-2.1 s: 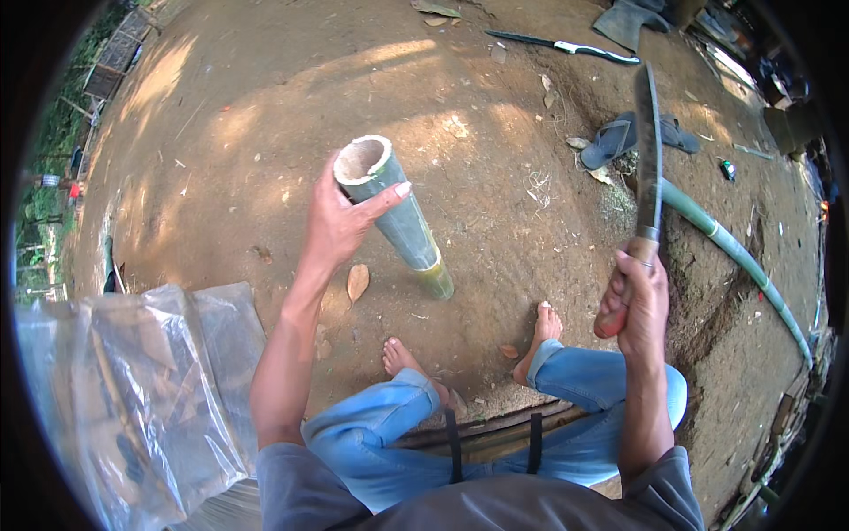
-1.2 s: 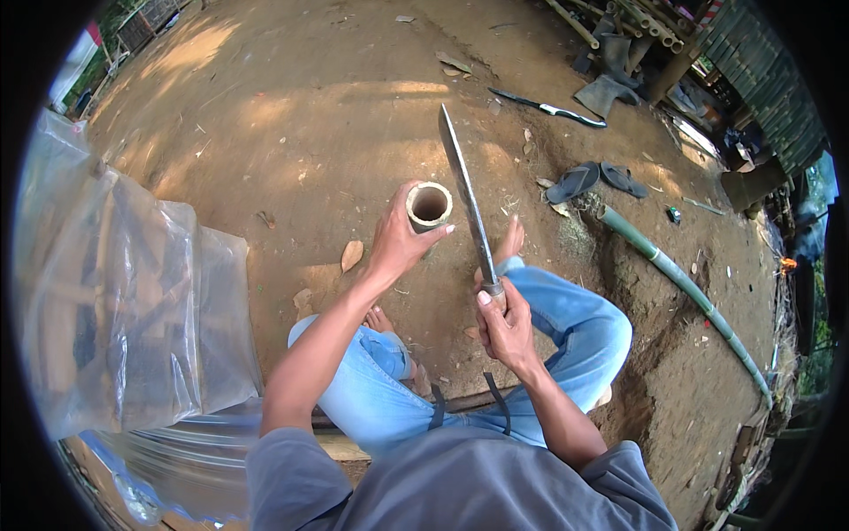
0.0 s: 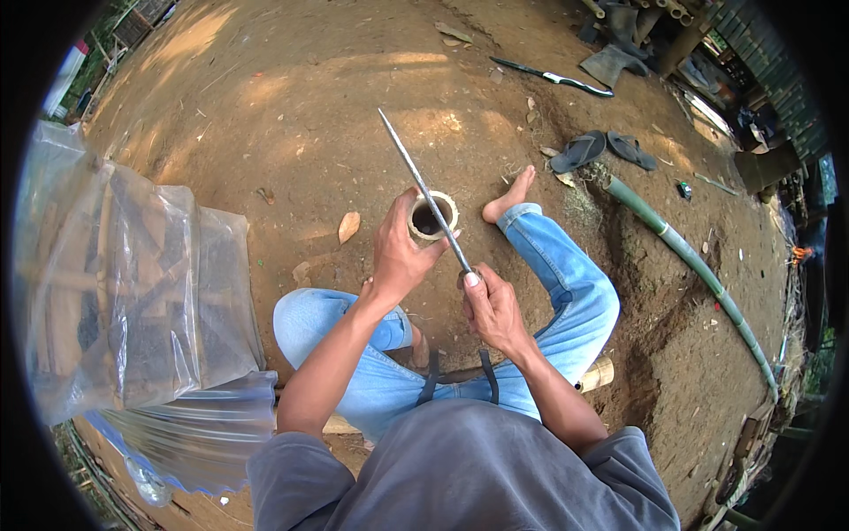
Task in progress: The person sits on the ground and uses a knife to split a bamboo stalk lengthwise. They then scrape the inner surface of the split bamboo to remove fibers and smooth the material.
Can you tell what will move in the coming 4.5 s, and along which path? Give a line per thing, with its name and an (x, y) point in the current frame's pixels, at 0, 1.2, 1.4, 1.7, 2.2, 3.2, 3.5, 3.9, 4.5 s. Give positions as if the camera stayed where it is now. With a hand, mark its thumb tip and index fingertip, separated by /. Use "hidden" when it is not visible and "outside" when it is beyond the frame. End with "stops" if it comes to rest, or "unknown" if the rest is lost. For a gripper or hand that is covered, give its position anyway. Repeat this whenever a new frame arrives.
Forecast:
machete with wooden handle: (432, 207) (438, 223) (450, 216) (440, 210) (468, 206) (424, 244) (444, 254) (416, 273) (477, 246)
short green bamboo piece: (432, 220) (438, 233) (464, 220) (464, 220) (464, 220) (418, 235) (445, 242) (416, 249) (481, 245)
left hand: (453, 236)/(420, 191) (454, 254)/(422, 206) (367, 167)/(306, 90) (478, 101)/(472, 52) (508, 115)/(517, 65) (385, 151)/(374, 181) (419, 158)/(399, 182) (379, 184)/(364, 206) (489, 175)/(466, 191)
right hand: (466, 276)/(468, 292) (473, 289)/(475, 309) (484, 283)/(483, 299) (480, 274)/(481, 297) (500, 258)/(500, 286) (465, 284)/(474, 284) (467, 292)/(472, 288) (445, 305)/(452, 299) (492, 292)/(499, 290)

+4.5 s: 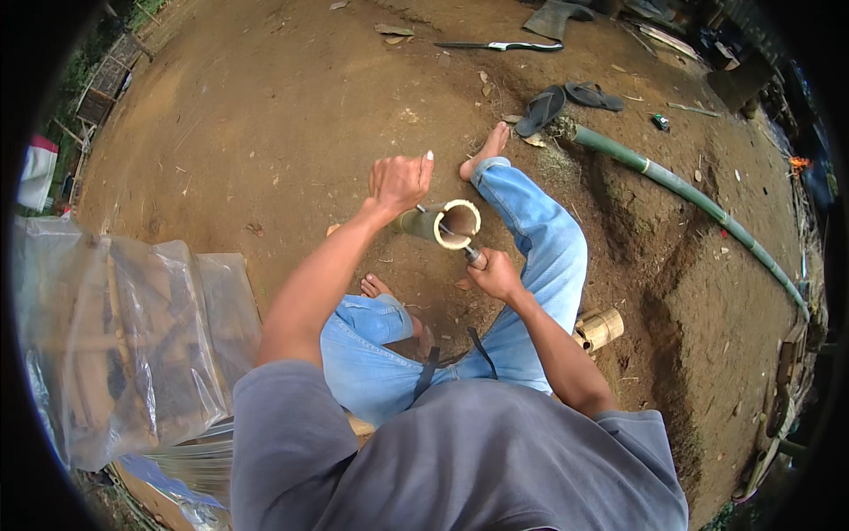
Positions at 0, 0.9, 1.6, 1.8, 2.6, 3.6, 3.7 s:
machete with wooden handle: (440, 227) (422, 175) (440, 182) (445, 184) hidden (515, 91) (518, 88)
short green bamboo piece: (435, 224) (394, 170) (405, 179) (408, 181) hidden (455, 139) (458, 137)
left hand: (431, 157)/(416, 178) (291, 219)/(299, 216) (288, 226)/(292, 224) (289, 225)/(292, 222) (292, 226)/(297, 228) stops
right hand: (469, 267)/(477, 264) (440, 221)/(449, 225) (519, 61)/(527, 102) (452, 224)/(459, 229) (486, 78)/(507, 96) (467, 118)/(484, 132) (458, 161)/(471, 173)

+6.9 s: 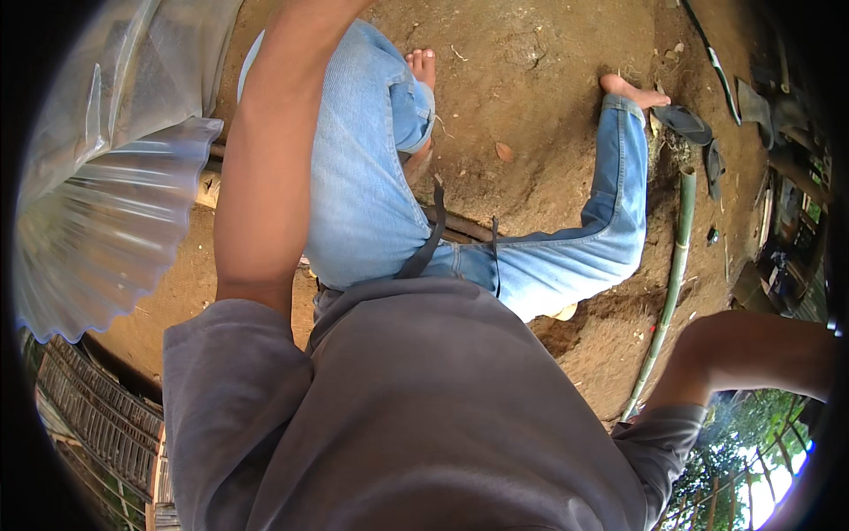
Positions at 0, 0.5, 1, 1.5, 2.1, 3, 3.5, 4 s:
machete with wooden handle: hidden (602, 84) (564, 60) (527, 61) (518, 69) (546, 106) (534, 112) (416, 76)
short green bamboo piece: hidden (637, 59) (644, 51) (595, 7) outside outside outside (492, 35)
split bamboo half: hidden hidden hidden (571, 2) outside (627, 30) stops
left hand: outside outside (678, 42)/outside outside outside unknown

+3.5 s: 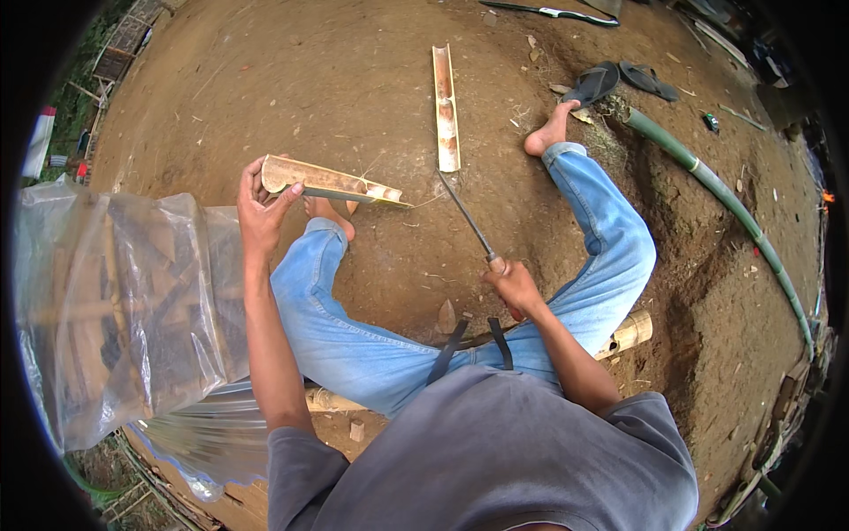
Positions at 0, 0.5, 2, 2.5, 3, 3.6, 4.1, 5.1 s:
machete with wooden handle: (471, 223) (373, 270) (463, 215) (398, 232) (447, 215) (410, 237) (375, 233) (440, 221)
short green bamboo piece: (334, 183) (369, 226) (364, 213) (355, 216) (358, 211) stops
left hand: (296, 185)/(270, 157) (333, 271)/(295, 242) (298, 257)/(266, 238) (285, 251)/(263, 246) (288, 245)/(264, 236) (289, 232)/(265, 222) (301, 236)/(275, 225) (290, 236)/(265, 224)
right hand: (485, 276)/(493, 276) (430, 292)/(437, 287) (478, 250)/(482, 252) (442, 267)/(446, 266) (467, 255)/(472, 257) (457, 262)/(461, 264) (420, 275)/(422, 276) (473, 255)/(477, 257)

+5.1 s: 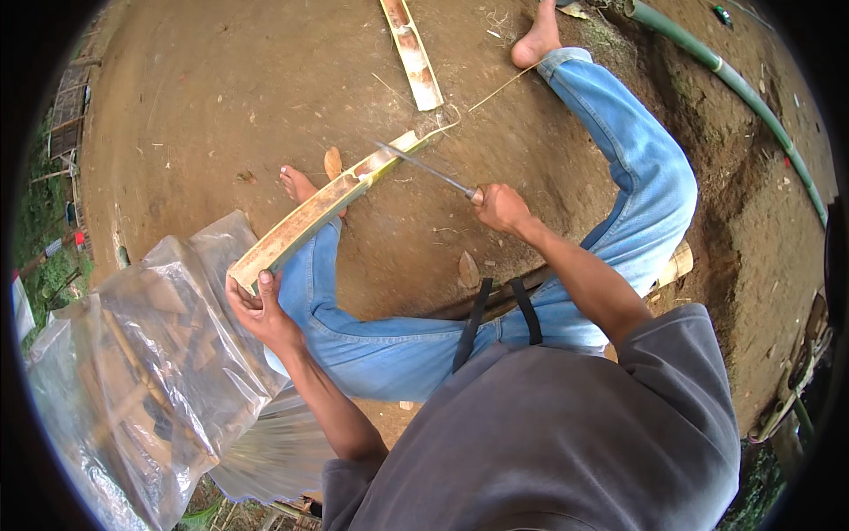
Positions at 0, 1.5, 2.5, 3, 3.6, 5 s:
machete with wooden handle: (434, 171) (427, 159) (487, 147) (483, 154) (492, 135) (383, 265)
short green bamboo piece: (325, 203) (344, 215) (386, 148) (425, 127) (415, 125) (343, 248)
left hand: (262, 273)/(236, 264) (301, 299)/(251, 275) (352, 176)/(324, 187) (456, 222)/(427, 210) (421, 196)/(422, 187) (272, 319)/(283, 317)
right hand: (480, 201)/(486, 201) (465, 192)/(474, 193) (505, 191)/(518, 200) (506, 195)/(520, 202) (505, 180)/(515, 190) (455, 272)/(460, 269)

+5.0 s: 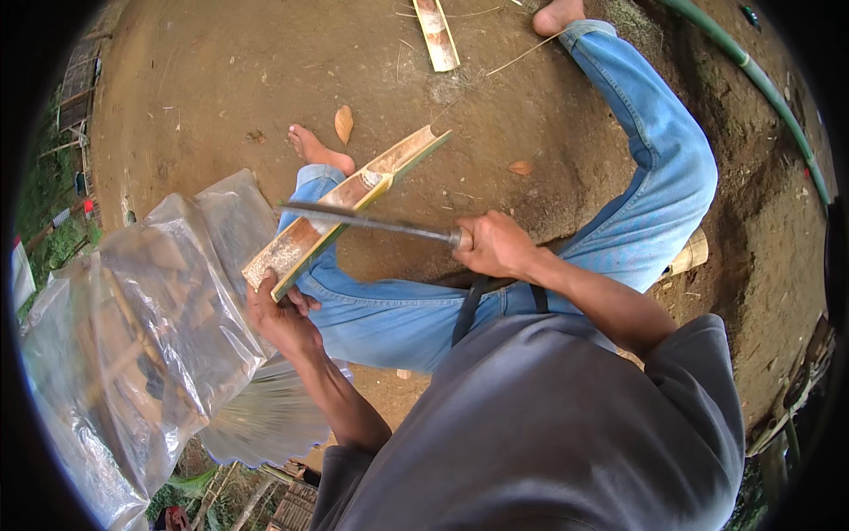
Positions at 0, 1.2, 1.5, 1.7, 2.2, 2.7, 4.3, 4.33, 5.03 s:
machete with wooden handle: (387, 226) (419, 157) (416, 165) (412, 167) (444, 149) (426, 150) (410, 153) (406, 159) (380, 205)
short green bamboo piece: (345, 203) (340, 187) (339, 189) (337, 186) (338, 180) (339, 184) (349, 191) (350, 190) (344, 196)
left hand: (265, 275)/(277, 273) (265, 262)/(272, 259) (264, 262)/(272, 260) (263, 261)/(271, 260) (253, 257)/(262, 256) (258, 255)/(268, 253) (272, 267)/(280, 266) stops
right hand: (462, 238)/(468, 236) (464, 205)/(466, 204) (467, 201)/(470, 201) (467, 200)/(471, 198) (481, 170)/(490, 177) (473, 188)/(474, 184) (464, 171)/(470, 173) (465, 172)/(470, 172) (446, 210)/(450, 209)

